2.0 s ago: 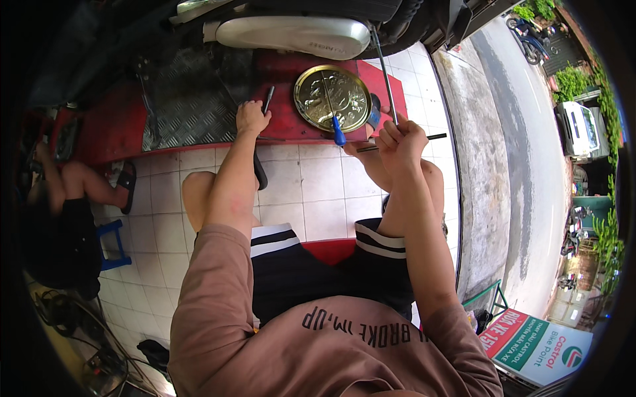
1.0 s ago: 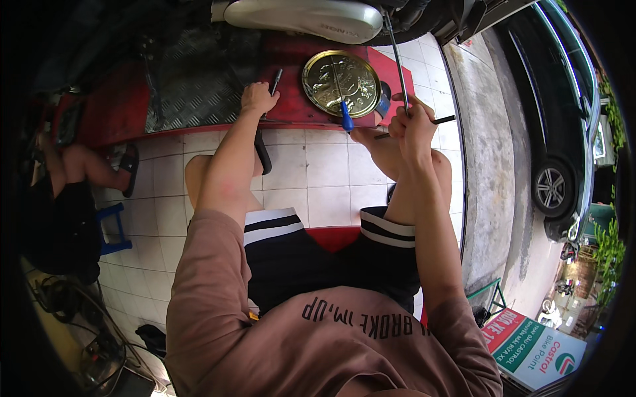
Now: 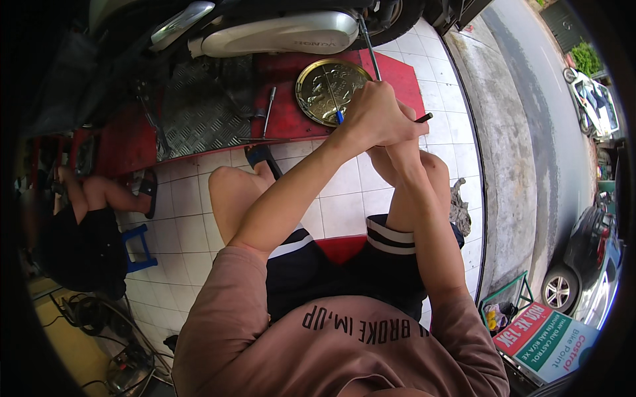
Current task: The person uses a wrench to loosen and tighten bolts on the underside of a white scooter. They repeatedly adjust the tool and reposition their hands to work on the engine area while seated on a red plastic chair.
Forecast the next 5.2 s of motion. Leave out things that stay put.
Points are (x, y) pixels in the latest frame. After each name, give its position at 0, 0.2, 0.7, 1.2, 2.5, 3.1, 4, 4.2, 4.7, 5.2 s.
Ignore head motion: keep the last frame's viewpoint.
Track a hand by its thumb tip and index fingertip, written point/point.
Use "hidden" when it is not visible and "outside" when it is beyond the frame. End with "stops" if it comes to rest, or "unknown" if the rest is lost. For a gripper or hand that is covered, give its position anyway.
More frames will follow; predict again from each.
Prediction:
long T-handle socket wrench: (379, 79) (385, 78) (383, 74) (381, 82) (379, 81) (372, 89) (368, 92) (373, 88) (383, 84) (387, 88)
left hand: (420, 130)/(400, 123) (416, 116)/(394, 116) (417, 117)/(390, 106) (404, 132)/(387, 103) (368, 133)/(367, 133) (365, 132)/(359, 130) (363, 138)/(359, 135) (373, 141)/(366, 134) (398, 137)/(385, 133) (408, 137)/(394, 132)
right hand: (375, 118)/(375, 105) (377, 116)/(378, 103) (382, 116)/(381, 99) (383, 133)/(387, 138) (368, 132)/(376, 137) (362, 126)/(366, 123) (384, 152)/(382, 141) (396, 143)/(396, 139) (451, 122)/(423, 110) (381, 52)/(370, 59)

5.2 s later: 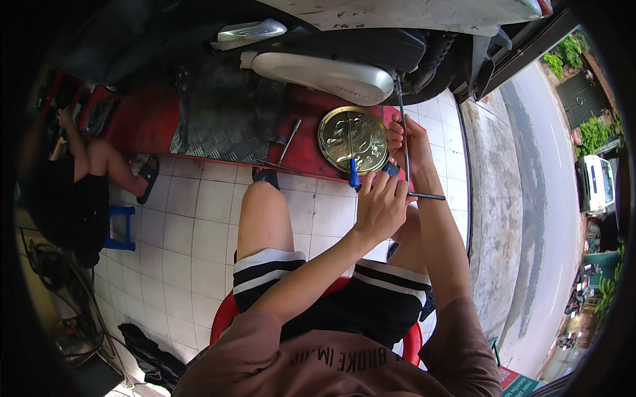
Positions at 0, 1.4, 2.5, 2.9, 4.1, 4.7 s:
long T-handle socket wrench: (405, 149) (405, 153) (402, 148) (390, 140) (399, 142) (391, 147)
left hand: (414, 195)/(403, 189) (416, 199)/(401, 200) (414, 196)/(399, 197) (397, 188)/(390, 201) (405, 177)/(405, 192) (387, 190)/(368, 182)
right hand: (407, 115)/(397, 119) (403, 115)/(407, 130) (401, 111)/(402, 122) (397, 112)/(396, 119) (404, 124)/(388, 123) (396, 112)/(394, 117)

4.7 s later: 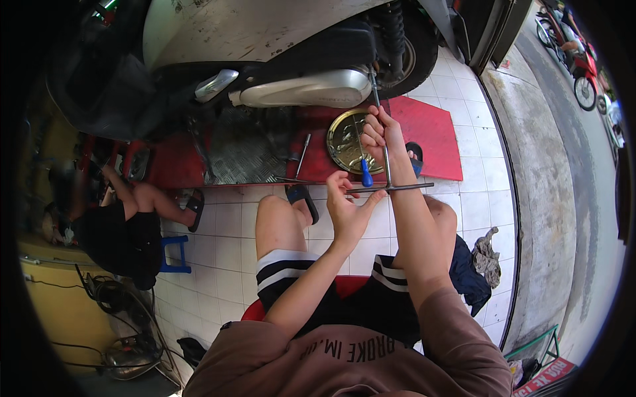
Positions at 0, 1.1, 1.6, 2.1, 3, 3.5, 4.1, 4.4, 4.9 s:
long T-handle socket wrench: (384, 141) (391, 141) (390, 142) (391, 142) (401, 135) stops
left hand: (379, 186)/(360, 181) (403, 190)/(390, 191) (403, 192)/(393, 197) (404, 190)/(392, 197) (414, 187)/(414, 193) (420, 190)/(409, 198) (413, 188)/(404, 195) (420, 189)/(419, 193) (413, 186)/(417, 192)
right hand: (380, 105)/(377, 111) (383, 101)/(384, 112) (382, 103)/(384, 114) (382, 101)/(385, 111) (390, 99)/(389, 109) (395, 99)/(397, 109) (391, 97)/(393, 108) (390, 99)/(390, 112) (395, 107)/(401, 112)

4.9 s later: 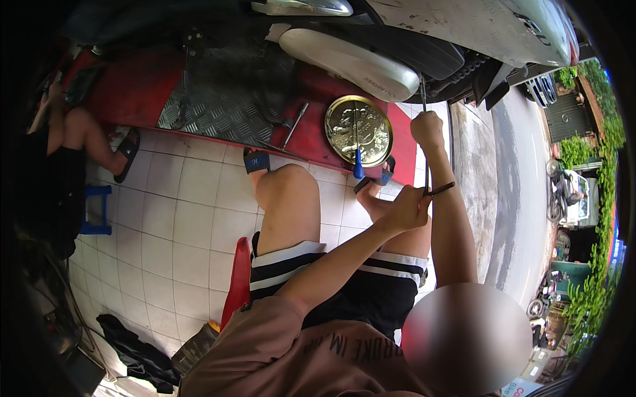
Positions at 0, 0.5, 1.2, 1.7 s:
long T-handle socket wrench: (426, 147) (429, 145) (409, 167) (447, 215)
left hand: (429, 198)/(428, 203) (437, 192)/(425, 206) (380, 210)/(380, 201) (383, 208)/(392, 202)
right hand: (419, 119)/(418, 124) (423, 106)/(422, 115) (426, 155)/(416, 168) (491, 246)/(461, 241)

